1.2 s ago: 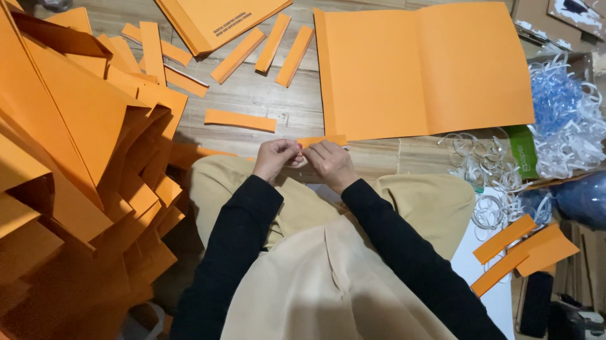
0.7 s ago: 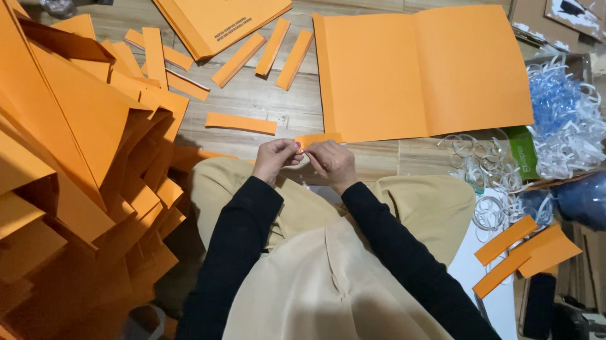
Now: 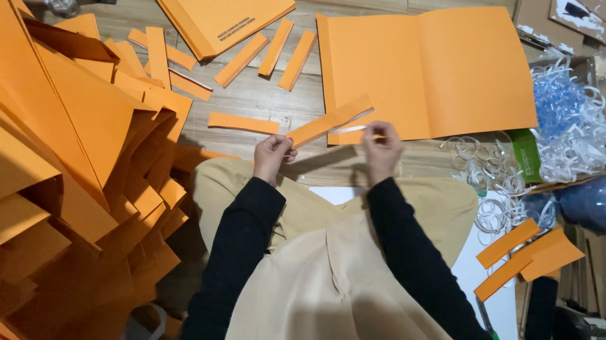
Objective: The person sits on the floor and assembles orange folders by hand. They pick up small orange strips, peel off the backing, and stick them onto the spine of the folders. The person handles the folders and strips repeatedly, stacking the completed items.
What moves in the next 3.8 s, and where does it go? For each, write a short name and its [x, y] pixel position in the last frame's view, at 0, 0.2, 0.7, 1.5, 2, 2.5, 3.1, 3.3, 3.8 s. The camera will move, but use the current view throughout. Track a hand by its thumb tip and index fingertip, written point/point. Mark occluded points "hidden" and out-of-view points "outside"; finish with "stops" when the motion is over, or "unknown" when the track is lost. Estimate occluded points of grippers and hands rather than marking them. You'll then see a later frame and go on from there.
folded orange paper strip: [329, 121] [321, 122] [256, 99] [294, 92] [386, 141] [407, 112] [398, 119] stops
white tape backing strip: [352, 128] [470, 131] hidden hidden hidden hidden hidden hidden hidden
left hand: [291, 140]/[291, 141] [284, 137]/[284, 138] [222, 96]/[228, 101] [256, 105]/[256, 107] [352, 164]/[352, 169] [330, 113]/[328, 96] [333, 95]/[333, 76] [336, 92]/[333, 73] [356, 86]/[347, 61]
right hand: [369, 130]/[370, 129] [484, 149]/[485, 147] [497, 177]/[511, 178] [405, 132]/[401, 120] [384, 151]/[380, 149] [412, 105]/[407, 106] [402, 108]/[398, 110] stops

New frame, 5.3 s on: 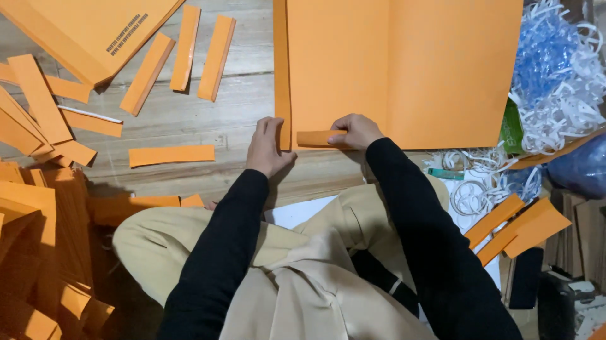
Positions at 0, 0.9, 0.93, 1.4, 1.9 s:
left hand: [295, 155]/[282, 120] [282, 154]/[283, 122] [282, 153]/[283, 123] [283, 154]/[283, 123] [288, 145]/[284, 121]

